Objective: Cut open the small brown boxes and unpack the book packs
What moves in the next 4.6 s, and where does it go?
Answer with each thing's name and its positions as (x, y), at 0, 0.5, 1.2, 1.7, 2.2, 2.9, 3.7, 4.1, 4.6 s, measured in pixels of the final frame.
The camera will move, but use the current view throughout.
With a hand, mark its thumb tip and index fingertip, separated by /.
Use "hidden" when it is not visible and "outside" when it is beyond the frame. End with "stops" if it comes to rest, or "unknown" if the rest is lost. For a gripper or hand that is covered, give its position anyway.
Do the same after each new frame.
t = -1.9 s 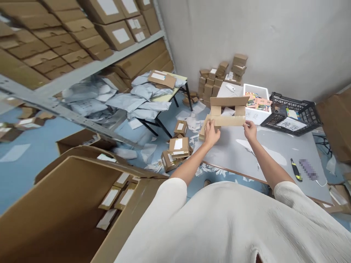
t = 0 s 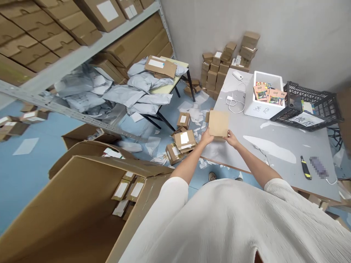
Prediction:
taped brown box with white labels: (218, 125) (229, 125) (261, 138) (259, 140) (260, 145) (261, 146) (263, 146) (263, 148) (264, 154)
left hand: (214, 136)/(213, 128) (223, 134)/(224, 128) (264, 147)/(266, 142) (267, 145)/(268, 142) (270, 136)/(271, 134) (265, 142)/(261, 134) (271, 145)/(266, 145) (271, 147)/(266, 140) (272, 151)/(266, 143)
right hand: (223, 137)/(225, 130) (237, 135)/(238, 130) (280, 151)/(279, 147) (283, 156)/(280, 151) (282, 157)/(277, 157) (286, 150)/(288, 145) (297, 150)/(294, 152) (298, 152)/(294, 151) (300, 160)/(297, 157)

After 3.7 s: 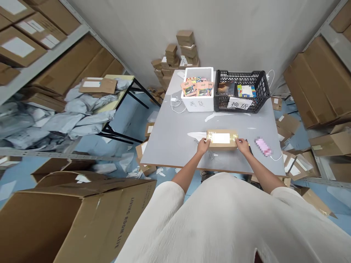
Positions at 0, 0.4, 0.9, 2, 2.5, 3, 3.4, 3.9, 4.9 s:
taped brown box with white labels: (222, 139) (222, 140) (222, 147) (220, 145) (222, 140) (222, 140) (222, 140) (215, 137) (194, 137)
left hand: (209, 139)/(207, 139) (210, 141)/(207, 135) (210, 145)/(206, 138) (210, 146)/(205, 138) (209, 134)/(205, 131) (210, 139)/(207, 137) (215, 140)/(215, 134) (209, 140)/(209, 135) (186, 140)/(187, 132)
right hand: (236, 138)/(236, 140) (236, 140)/(235, 139) (237, 147)/(236, 145) (231, 148)/(234, 142) (237, 139)/(240, 134) (234, 139)/(235, 143) (234, 138)/(235, 145) (229, 137)/(229, 135) (200, 138)/(204, 135)

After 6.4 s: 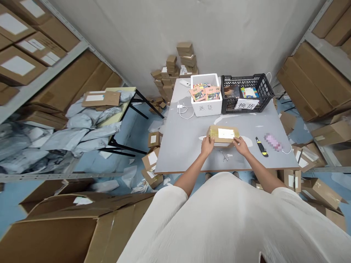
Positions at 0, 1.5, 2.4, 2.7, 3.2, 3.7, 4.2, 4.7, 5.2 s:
taped brown box with white labels: (224, 136) (232, 137) (232, 137) (233, 136) (230, 138) stops
black and yellow utility knife: (262, 147) (259, 144) (261, 144) (259, 133) (233, 135) (229, 135) (229, 134) stops
left hand: (213, 139)/(211, 136) (230, 148)/(230, 140) (229, 146)/(230, 139) (228, 147)/(231, 140) (224, 150)/(228, 142) stops
right hand: (233, 142)/(232, 138) (260, 149)/(259, 146) (261, 143)/(260, 143) (257, 132)/(256, 132) (234, 137)/(232, 136) (232, 137)/(231, 136) stops

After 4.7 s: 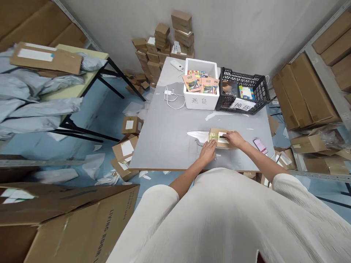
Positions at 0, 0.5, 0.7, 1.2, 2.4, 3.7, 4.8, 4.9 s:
black and yellow utility knife: (224, 136) (223, 134) (222, 135) (226, 136) (253, 141) (244, 141) (249, 144) (250, 147)
left hand: (213, 152)/(219, 142) (213, 151)/(218, 142) (213, 151)/(218, 142) (213, 152)/(218, 142) (219, 147)/(220, 141) (228, 150)/(230, 142) (230, 139)/(234, 135) (230, 140)/(234, 135)
right hand: (225, 138)/(224, 138) (225, 137)/(223, 137) (225, 137)/(223, 137) (230, 138)/(227, 138) (256, 143)/(254, 143) (246, 142)/(244, 143) (252, 145)/(248, 146) (251, 147)/(246, 146)

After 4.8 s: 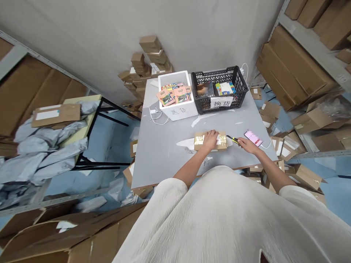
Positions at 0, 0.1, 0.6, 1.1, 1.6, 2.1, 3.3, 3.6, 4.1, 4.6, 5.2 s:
black and yellow utility knife: (235, 140) (236, 143) (234, 143) (239, 138) (222, 134) (222, 134) (230, 145) (231, 140) (231, 137) (228, 137) (237, 144)
left hand: (215, 140)/(218, 135) (215, 140)/(219, 134) (217, 140)/(217, 132) (217, 141)/(217, 133) (214, 150)/(211, 139) (206, 144)/(206, 139) (215, 149)/(219, 138) (216, 150)/(218, 142) stops
right hand: (237, 141)/(234, 142) (236, 143)/(233, 142) (233, 145)/(231, 141) (239, 141)/(238, 136) (223, 137)/(222, 133) (223, 137)/(223, 134) (225, 140)/(227, 141) (229, 137)/(230, 142) (232, 140)/(234, 141) (230, 138)/(230, 139) (233, 146)/(236, 147)

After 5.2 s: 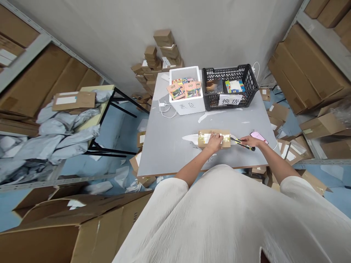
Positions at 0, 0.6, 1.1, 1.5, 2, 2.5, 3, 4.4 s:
taped brown box with white labels: (214, 139) (214, 138) (215, 137) (215, 138) (215, 138) (215, 138) (214, 140) (222, 135)
black and yellow utility knife: (242, 143) (241, 137) (238, 141) (237, 141) (238, 141) (237, 139) (238, 136) (240, 146)
left hand: (220, 148)/(223, 140) (221, 140)/(224, 132) (219, 138)/(223, 129) (220, 137)/(222, 129) (220, 137)/(222, 130) (220, 136)/(221, 130) (219, 142)/(218, 132) (211, 145)/(208, 135)
right hand: (238, 145)/(242, 146) (238, 137)/(239, 138) (238, 144)/(235, 140) (237, 144)/(235, 139) (237, 143)/(235, 138) (239, 140)/(237, 135) (238, 139)/(238, 135) (236, 139)/(238, 140)

